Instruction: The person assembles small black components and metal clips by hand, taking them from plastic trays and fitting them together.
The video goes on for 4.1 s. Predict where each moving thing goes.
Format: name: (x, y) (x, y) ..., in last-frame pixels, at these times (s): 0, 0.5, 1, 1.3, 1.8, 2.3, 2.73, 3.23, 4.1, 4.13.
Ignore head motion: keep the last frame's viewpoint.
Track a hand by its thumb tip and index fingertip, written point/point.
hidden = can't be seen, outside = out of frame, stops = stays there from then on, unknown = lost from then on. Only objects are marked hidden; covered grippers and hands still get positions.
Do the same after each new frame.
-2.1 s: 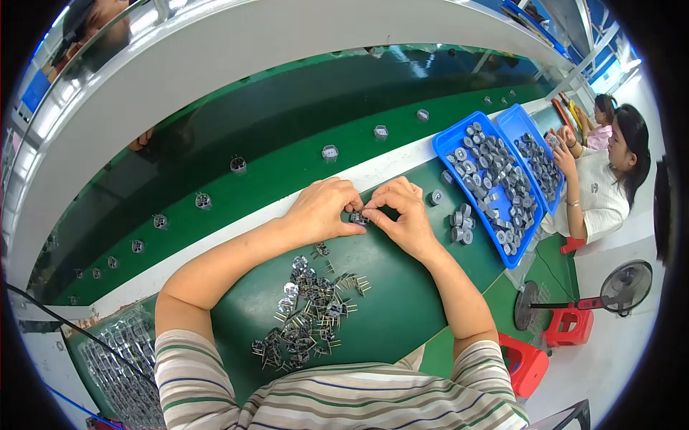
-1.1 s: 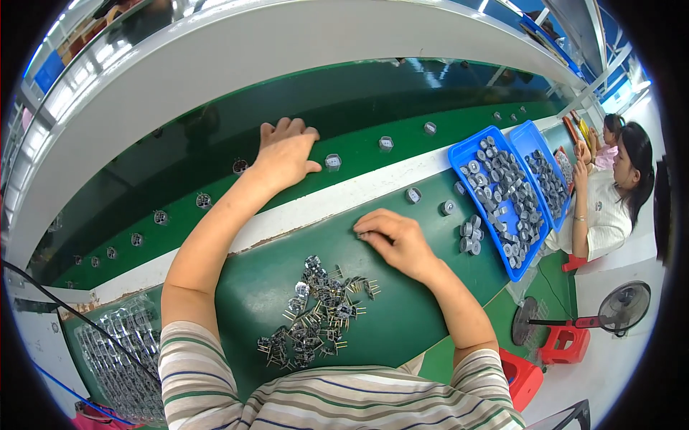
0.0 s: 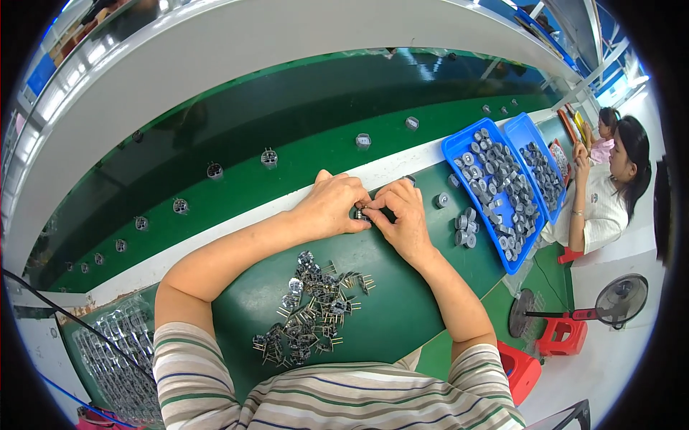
gray round plastic housing: (360, 214) (305, 145) (296, 157) stops
gray round plastic housing: (363, 141) (363, 141) (359, 145) (382, 191) (368, 198) (377, 204) (391, 211) (374, 177) (346, 150) (346, 150)
gray round plastic housing: (411, 124) (411, 124) (411, 124) (411, 124) (411, 124) (411, 124) (411, 124) (411, 124) (396, 157) (396, 167)
pronged metal clip: (361, 213) (306, 144) (297, 150) (289, 155) stops
pronged metal clip: hidden hidden hidden (365, 253) (357, 249) (384, 233) (404, 213) (376, 173) (342, 148) (342, 148)
left hand: (365, 228)/(363, 209) (308, 156)/(305, 141) (350, 153)/(349, 141) (364, 195)/(366, 182) (369, 206)/(370, 188) (368, 211)/(367, 193) (369, 218)/(366, 200) (352, 186)/(347, 170) (367, 167)/(368, 154) (367, 177)/(368, 163)
right hand: (368, 214)/(374, 208) (343, 270)/(339, 264) (347, 261)/(346, 249) (341, 257)/(346, 249) (375, 243)/(377, 238) (372, 222)/(376, 216) (377, 203)/(383, 198) (369, 255)/(369, 231) (333, 294)/(324, 281) (335, 294)/(326, 281)

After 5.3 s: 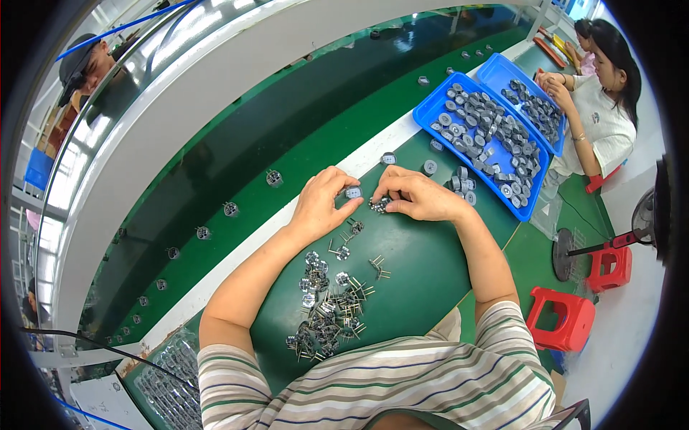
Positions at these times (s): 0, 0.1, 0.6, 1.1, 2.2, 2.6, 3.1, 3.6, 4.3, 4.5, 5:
gray round plastic housing: (353, 192) (355, 196) (354, 193) (367, 203) (304, 167) stops
gray round plastic housing: (388, 159) (388, 159) (388, 159) (388, 159) (366, 179) (356, 175) (356, 199) (359, 203) (365, 206) (364, 208) (362, 199)
pronged metal clip: (378, 204) (376, 204) (375, 213) (372, 197) (304, 164) stops
pronged metal clip: hidden hidden hidden (369, 229) (369, 229) (368, 233) (380, 190) (381, 193) (379, 200) (366, 205) (362, 197)
left hand: (358, 202)/(355, 185) (360, 205)/(356, 189) (357, 204)/(354, 188) (365, 216)/(356, 197) (318, 173)/(309, 152) (355, 203)/(357, 179) (363, 212)/(355, 192) (365, 217)/(358, 196) (367, 220)/(358, 200) (368, 220)/(357, 200) (362, 210)/(351, 194)
right hand: (389, 205)/(380, 197) (386, 213)/(380, 205) (377, 200)/(379, 196) (373, 195)/(375, 191) (370, 186)/(367, 171) (370, 241)/(372, 232) (386, 192)/(390, 187) (387, 203)/(383, 195) (381, 199)/(385, 193) (368, 204)/(372, 199) (376, 196)/(377, 183)

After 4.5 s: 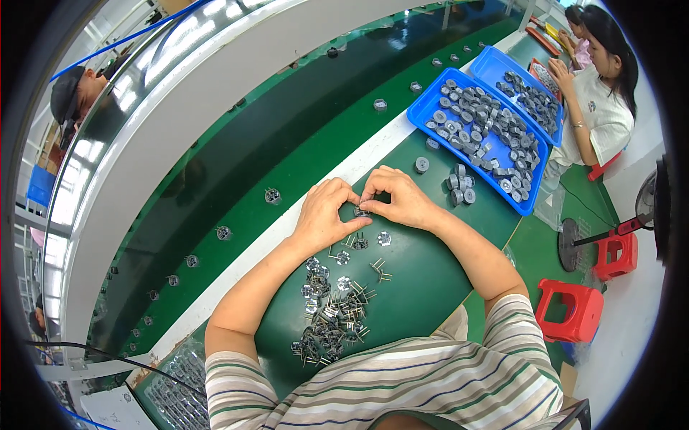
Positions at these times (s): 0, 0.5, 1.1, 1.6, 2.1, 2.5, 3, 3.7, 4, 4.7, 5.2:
gray round plastic housing: (361, 212) (357, 204) (234, 250) stops
gray round plastic housing: (421, 164) (421, 164) (362, 197) (358, 205) (360, 208) (359, 209) (356, 206) hidden hidden (275, 207) (275, 207)
gray round plastic housing: (379, 105) (379, 105) (379, 105) (379, 105) (379, 105) (379, 105) (379, 105) (379, 105) (360, 159) (352, 211) (352, 212)
pronged metal clip: (362, 210) (357, 202) (293, 179) (293, 179) (293, 179) (293, 179) (293, 179) hidden hidden hidden hidden
pronged metal clip: (384, 239) (384, 239) (384, 239) (384, 239) (368, 201) (360, 208) (356, 204) hidden hidden (278, 195) (278, 195)
pronged metal clip: hidden hidden hidden hidden hidden hidden (361, 241) (365, 206) (365, 204) (369, 192) (373, 202)
left hand: (367, 224)/(355, 204) (360, 214)/(349, 198) (364, 219)/(360, 188) (362, 216)/(353, 193) (366, 223)/(355, 201) (367, 222)/(353, 204) (363, 216)/(349, 199) (340, 142)/(330, 125) (343, 169)/(336, 158) (359, 217)/(351, 201) (362, 219)/(353, 202)
right hand: (366, 207)/(370, 202) (373, 199)/(373, 186) (363, 192)/(362, 182) (387, 244)/(379, 235) (371, 199)/(376, 195) (366, 206)/(370, 201) (364, 207)/(371, 198) (372, 212)/(376, 209) (374, 208)/(379, 201) (375, 199)/(377, 191) (377, 195)/(379, 190)

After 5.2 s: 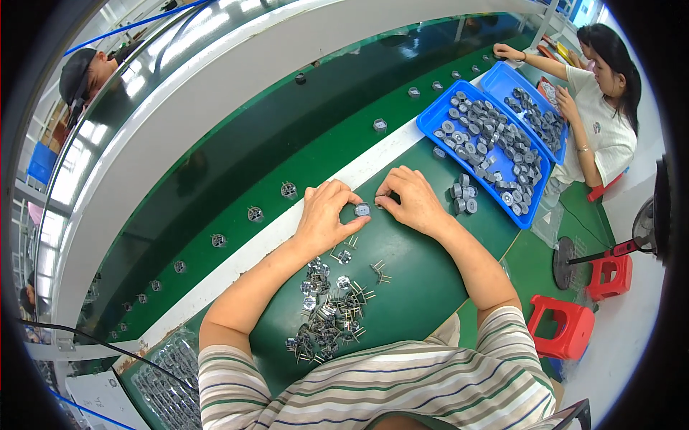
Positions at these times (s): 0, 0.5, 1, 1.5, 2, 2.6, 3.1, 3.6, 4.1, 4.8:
gray round plastic housing: (363, 210) (356, 214) (319, 180) (279, 205) stops
gray round plastic housing: (380, 126) (380, 126) (380, 126) (380, 126) (380, 126) (382, 189) (370, 205) (350, 182) (327, 181) (294, 180)
gray round plastic housing: (439, 153) (439, 153) (439, 153) (439, 153) (439, 153) (439, 153) (439, 153) hidden hidden (350, 202)
pronged metal clip: (379, 204) (360, 211) (324, 176) (315, 182) stops
pronged metal clip: hidden (352, 243) (350, 245) (365, 218) (373, 203) (383, 183) (365, 203) (345, 179) (327, 179) (294, 178)
left hand: (365, 221)/(357, 203) (366, 222)/(358, 205) (335, 189)/(326, 176) (310, 181)/(301, 169) (314, 176)/(310, 169) (357, 192)/(350, 181) (362, 214)/(356, 199) (342, 190)/(335, 178) (337, 182)/(337, 154) (361, 213)/(361, 190)
right hand: (381, 198)/(384, 193) (367, 206)/(372, 203) (355, 245)/(361, 239) (371, 227)/(376, 220) (363, 221)/(367, 217) (380, 182)/(383, 180) (365, 200)/(370, 195) (407, 167)/(408, 156) (407, 176)/(404, 165) (352, 262)/(354, 252)

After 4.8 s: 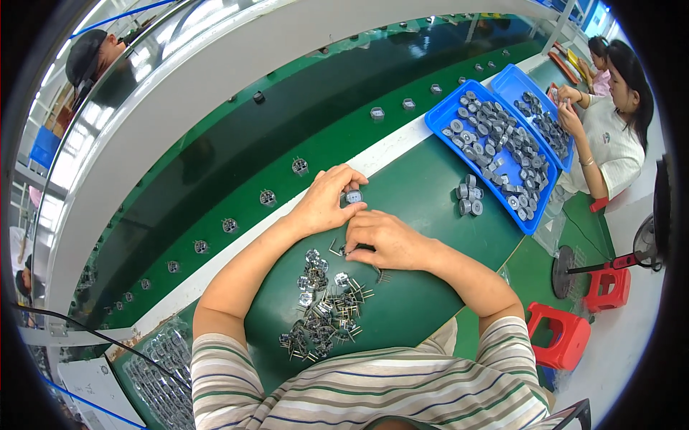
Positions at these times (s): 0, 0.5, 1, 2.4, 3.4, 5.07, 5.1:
gray round plastic housing: (353, 197) (365, 208) (369, 211) hidden (242, 214) stops
gray round plastic housing: (377, 113) (377, 113) (377, 113) (373, 164) (363, 190) (285, 174) (285, 174)
pronged metal clip: (344, 252) (397, 193) (372, 209) hidden (277, 181) stops
pronged metal clip: hidden hidden (377, 267) (374, 211) (357, 189) (285, 171) (285, 171)
left hand: (363, 209)/(364, 185) (370, 219)/(366, 194) (370, 221)/(364, 203) (357, 172)/(351, 160) (357, 203)/(350, 189) (366, 206)/(358, 187) (367, 207)/(357, 189)
right hand: (352, 259)/(355, 249) (394, 197)/(392, 191) (373, 206)/(379, 199) (375, 208)/(383, 200) (387, 197)/(396, 190) (352, 251)/(348, 241) (358, 243)/(356, 235)

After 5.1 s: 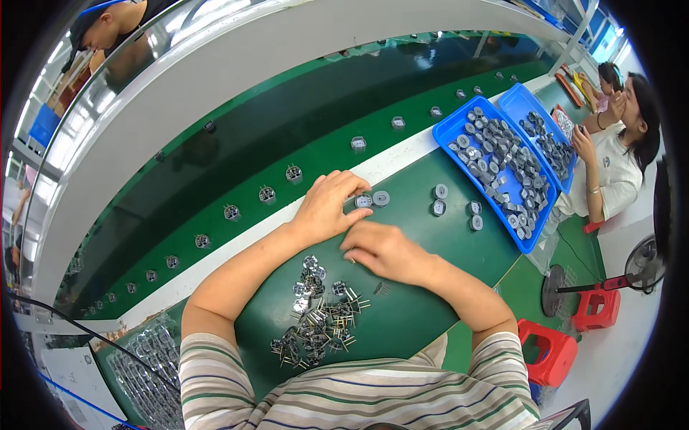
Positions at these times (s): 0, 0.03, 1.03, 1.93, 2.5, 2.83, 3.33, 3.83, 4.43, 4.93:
gray round plastic housing: (364, 201) (362, 202) (375, 214) (374, 217) (296, 157) (291, 160) (282, 166) stops
gray round plastic housing: (381, 198) (381, 198) (354, 214) (355, 236) (356, 250) stops
gray round plastic housing: (358, 143) (358, 143) (358, 143) (358, 143) (358, 143) (326, 164) (362, 213) (364, 215) (367, 217) (336, 174)
pronged metal clip: (352, 259) (351, 249) (382, 215) (375, 214) (296, 154) (292, 157) (283, 164) stops
pronged metal clip: (379, 288) (379, 288) (379, 288) (379, 288) (371, 271) (381, 226) (384, 223) (381, 209) (369, 216) (336, 172)
left hand: (366, 214)/(360, 194) (367, 215)/(359, 195) (372, 232)/(366, 208) (373, 230)/(364, 213) (301, 165)/(291, 149) (324, 175)/(320, 158) (366, 228)/(363, 206) (366, 227)/(361, 209) (369, 229)/(361, 209) (341, 186)/(332, 172)
right hand: (350, 258)/(347, 248) (357, 251)/(355, 242) (377, 212)/(383, 209) (374, 214)/(384, 211) (381, 279)/(379, 273) (388, 222)/(389, 219) (388, 224)/(386, 219) (390, 212)/(395, 207) (374, 210)/(380, 208) (360, 252)/(360, 226)

